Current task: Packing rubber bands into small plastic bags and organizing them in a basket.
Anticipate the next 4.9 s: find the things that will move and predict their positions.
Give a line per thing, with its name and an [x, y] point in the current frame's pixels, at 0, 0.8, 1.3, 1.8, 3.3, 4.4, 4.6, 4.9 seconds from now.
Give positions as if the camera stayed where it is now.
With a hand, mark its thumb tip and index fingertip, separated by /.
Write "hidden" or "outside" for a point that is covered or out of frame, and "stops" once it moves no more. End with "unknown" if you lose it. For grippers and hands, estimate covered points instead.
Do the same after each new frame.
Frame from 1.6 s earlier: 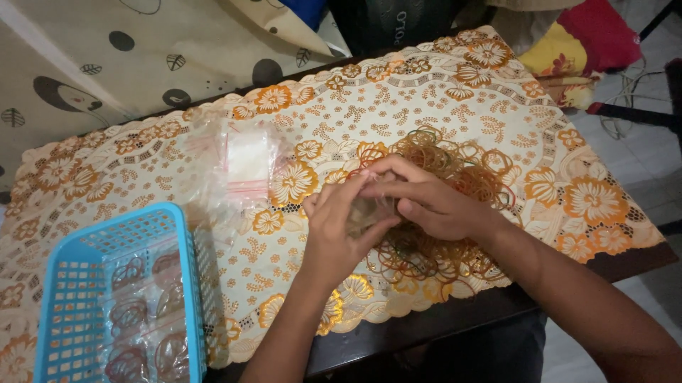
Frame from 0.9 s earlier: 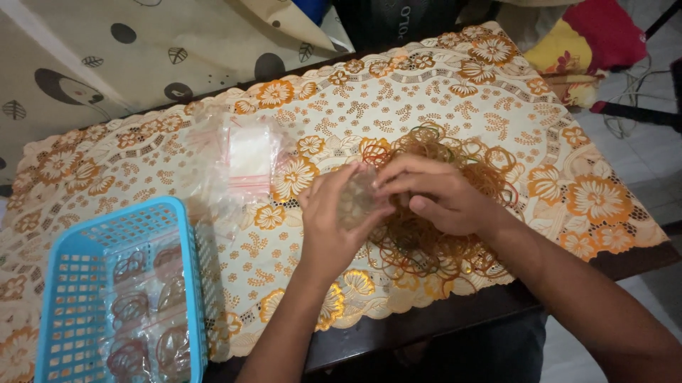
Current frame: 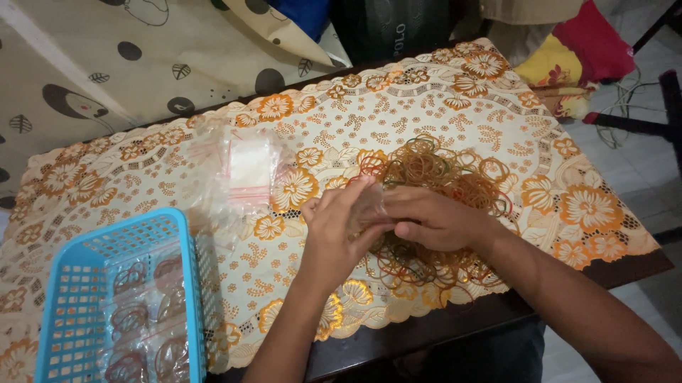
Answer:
small clear zip bag: [368, 209] [354, 210] [354, 212] [356, 211] [369, 212] [358, 209] [341, 201] [345, 202]
left hand: [386, 226]/[368, 177] [381, 225]/[352, 174] [388, 227]/[363, 179] [381, 225]/[358, 178] [390, 218]/[367, 181] [387, 216]/[348, 180] [372, 205]/[330, 171] [372, 207]/[330, 173]
right hand: [389, 229]/[347, 216] [377, 220]/[365, 225] [379, 220]/[368, 224] [400, 206]/[388, 196] [414, 178]/[414, 178] [398, 174]/[392, 187] [402, 188]/[399, 187] [400, 227]/[399, 213]

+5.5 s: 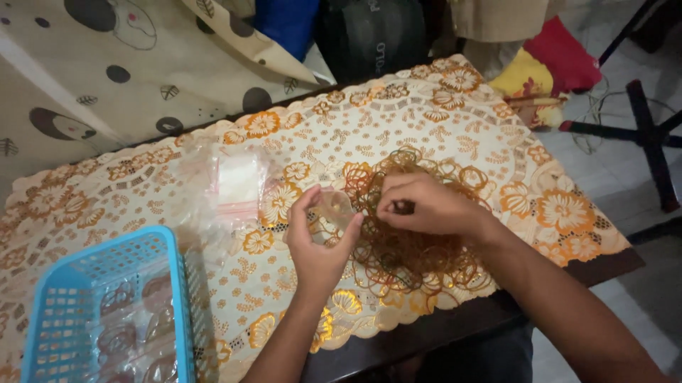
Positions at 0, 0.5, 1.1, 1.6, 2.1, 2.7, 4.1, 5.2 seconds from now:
small clear zip bag: [334, 214] [351, 220] [353, 217] [345, 217] [338, 214] stops
yellow rubber band: hidden [389, 186] [376, 196] hidden hidden hidden hidden hidden
left hand: [358, 217]/[318, 186] [379, 227]/[343, 194] [381, 226]/[343, 194] [373, 225]/[334, 192] [367, 222]/[327, 191] stops
right hand: [382, 219]/[384, 217] [392, 180]/[385, 178] [380, 191]/[376, 186] [377, 194]/[370, 184] [400, 207]/[398, 201] [404, 183]/[402, 179] [384, 198]/[378, 195] [395, 176]/[393, 178]

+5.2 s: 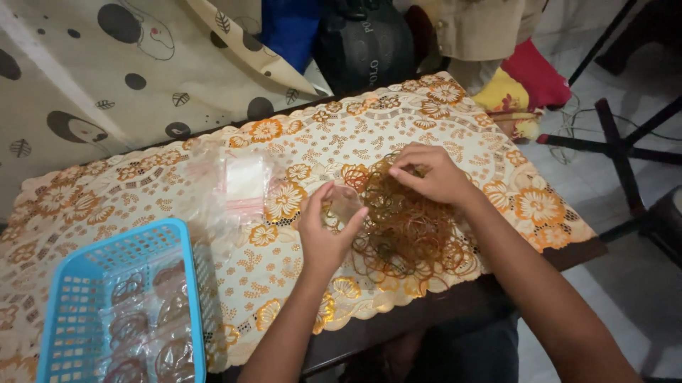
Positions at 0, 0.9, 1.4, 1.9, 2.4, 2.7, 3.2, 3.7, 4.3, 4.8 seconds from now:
left hand: [365, 211]/[331, 185] [357, 217]/[323, 186] [360, 215]/[325, 184] [370, 219]/[334, 184] [374, 217]/[339, 181] stops
right hand: [391, 172]/[389, 174] [437, 176]/[436, 186] [439, 174]/[440, 186] [418, 173]/[415, 180] [387, 186]/[381, 180] [387, 198]/[377, 187] [387, 188]/[384, 186] [385, 178]/[380, 177] stops

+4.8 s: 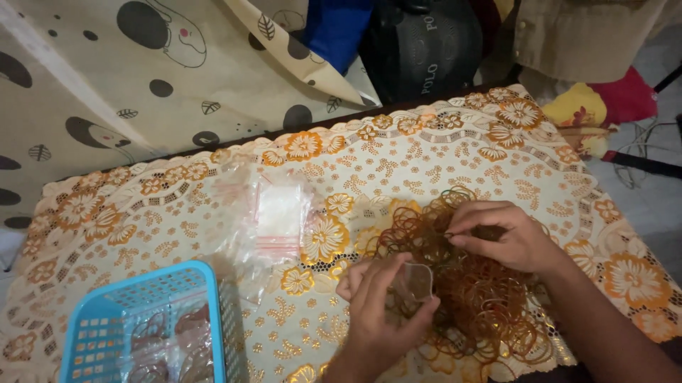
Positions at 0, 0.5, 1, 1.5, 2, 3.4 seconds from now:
green rubber band: hidden hidden [442, 242] [448, 244] [449, 263] [420, 272]
right hand: [456, 246]/[448, 240] [451, 244]/[443, 239] [452, 247]/[445, 243] [458, 253]/[452, 247] [459, 271]/[452, 273] [428, 273]/[422, 277]

